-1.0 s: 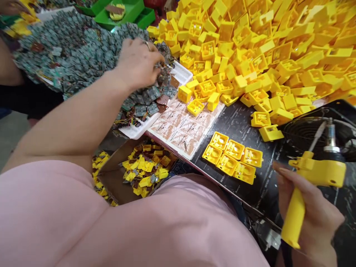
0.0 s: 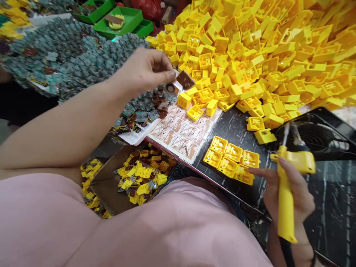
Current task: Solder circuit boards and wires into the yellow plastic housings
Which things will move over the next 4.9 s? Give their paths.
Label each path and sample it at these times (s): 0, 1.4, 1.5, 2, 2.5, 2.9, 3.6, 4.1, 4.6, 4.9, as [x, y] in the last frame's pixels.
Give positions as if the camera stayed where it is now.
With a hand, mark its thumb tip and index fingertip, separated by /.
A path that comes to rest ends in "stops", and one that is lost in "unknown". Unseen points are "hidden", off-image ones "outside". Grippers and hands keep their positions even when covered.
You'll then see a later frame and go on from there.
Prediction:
yellow soldering gun: [288, 168] [299, 177] [327, 190] [281, 177] [252, 168] [271, 169] [268, 170] [271, 172] [264, 175] [257, 173]
left hand: [187, 78]/[169, 79] [212, 134]/[214, 136] [209, 136]/[210, 138] [209, 138]/[208, 140] [209, 137]/[207, 138] [208, 137]/[207, 138] [209, 136]/[206, 138] [211, 143]/[209, 145] [208, 143]/[207, 145] [207, 143]/[207, 144]
right hand: [263, 170]/[270, 158] [295, 202]/[332, 162] outside [262, 176]/[280, 163] [237, 168]/[254, 174] [254, 168]/[265, 176] [256, 172]/[275, 158] [257, 176]/[277, 161] [252, 178]/[264, 179] [247, 174]/[260, 182]

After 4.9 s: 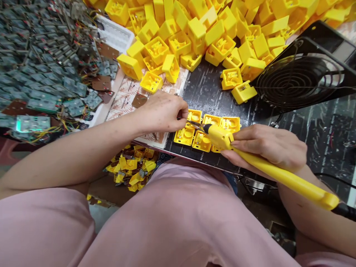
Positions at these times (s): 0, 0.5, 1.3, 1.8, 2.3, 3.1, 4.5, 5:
yellow soldering gun: [229, 144] [243, 146] [260, 145] [256, 149] [265, 154] [229, 162] [235, 160] [237, 156]
brown and green wired circuit board: hidden hidden [162, 98] [164, 96] hidden hidden hidden [172, 124]
left hand: [178, 119]/[179, 120] [179, 119]/[179, 120] [130, 99]/[134, 100] [150, 90]/[154, 91] [176, 127]/[171, 131] [170, 125]/[171, 132] [174, 121]/[177, 114] [170, 115]/[171, 116]
right hand: [219, 147]/[232, 154] [236, 149]/[242, 154] [250, 146]/[278, 138] [244, 148]/[271, 141] [254, 155]/[285, 146] [223, 166]/[239, 156] [226, 163]/[247, 153] [231, 158]/[258, 148]

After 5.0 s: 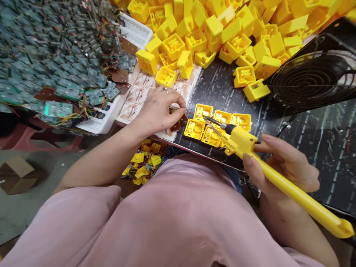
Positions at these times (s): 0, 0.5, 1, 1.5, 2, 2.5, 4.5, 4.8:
yellow soldering gun: [248, 150] [238, 160] [226, 163] [237, 161] [237, 160] [233, 162] [268, 149] [276, 148]
left hand: [180, 109]/[181, 111] [187, 125]/[183, 130] [187, 124]/[182, 129] [186, 124]/[181, 130] [184, 121]/[180, 127] [186, 125]/[180, 131] [154, 101]/[162, 104] [156, 105]/[155, 110]
right hand: [240, 153]/[271, 140] [232, 164]/[238, 162] [223, 166]/[231, 174] [233, 164]/[240, 172] [230, 165]/[235, 166] [228, 166]/[235, 177] [252, 154]/[283, 142] [260, 151]/[298, 138]

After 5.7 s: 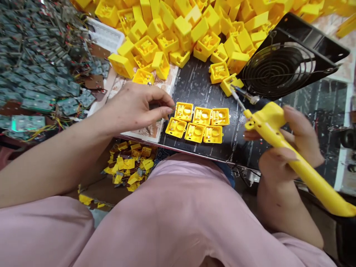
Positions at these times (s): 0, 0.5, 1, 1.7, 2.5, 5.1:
yellow soldering gun: [270, 131] [235, 111] [291, 137] [230, 142] [244, 137] [256, 123]
yellow plastic housing: [220, 116] [215, 118] stops
left hand: [168, 108]/[172, 110] [168, 105]/[167, 113] [183, 111]/[184, 116] [185, 113]/[182, 117] [184, 113]/[180, 118] [134, 59]/[140, 62]
right hand: [271, 149]/[281, 111] [221, 119]/[217, 112] [326, 154]/[317, 118] [219, 144]/[229, 148] [236, 140]/[251, 123] [240, 139]/[274, 110]

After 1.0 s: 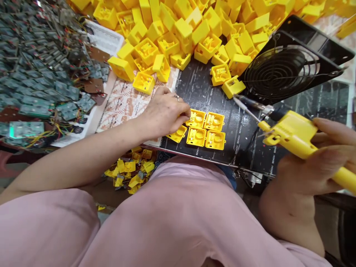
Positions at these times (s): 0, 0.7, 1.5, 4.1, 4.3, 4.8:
yellow soldering gun: [298, 142] [234, 146] [247, 141] [262, 129] [251, 126] [260, 135]
green and brown wired circuit board: hidden hidden hidden [113, 44] [204, 133] [227, 135]
left hand: [185, 114]/[185, 119] [187, 115]/[183, 120] [186, 116]/[181, 121] [137, 64]/[142, 66] [212, 131]/[210, 122] [222, 135]/[217, 127]
right hand: [335, 161]/[324, 123] [223, 148]/[232, 153] [239, 143]/[256, 128] [245, 144]/[280, 115] [217, 147]/[216, 145] [227, 144]/[233, 143]

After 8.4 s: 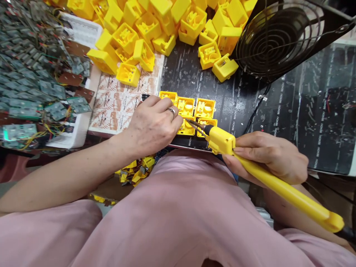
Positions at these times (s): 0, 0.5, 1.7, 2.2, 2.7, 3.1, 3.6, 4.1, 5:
yellow soldering gun: [229, 148] [237, 149] [231, 153] [238, 133] [247, 109] [237, 102] [248, 98] [305, 121] [246, 128]
green and brown wired circuit board: hidden hidden hidden hidden [56, 70] [181, 105] [211, 112] hidden hidden
left hand: [176, 115]/[169, 128] [175, 121]/[174, 127] [175, 125]/[173, 129] [99, 101]/[94, 96] [30, 57]/[43, 70] [194, 91]/[177, 95] [230, 100]/[218, 101] [186, 99]/[187, 104] [192, 99]/[189, 104]
right hand: [220, 150]/[234, 159] [227, 153]/[233, 151] [230, 161]/[237, 167] unknown

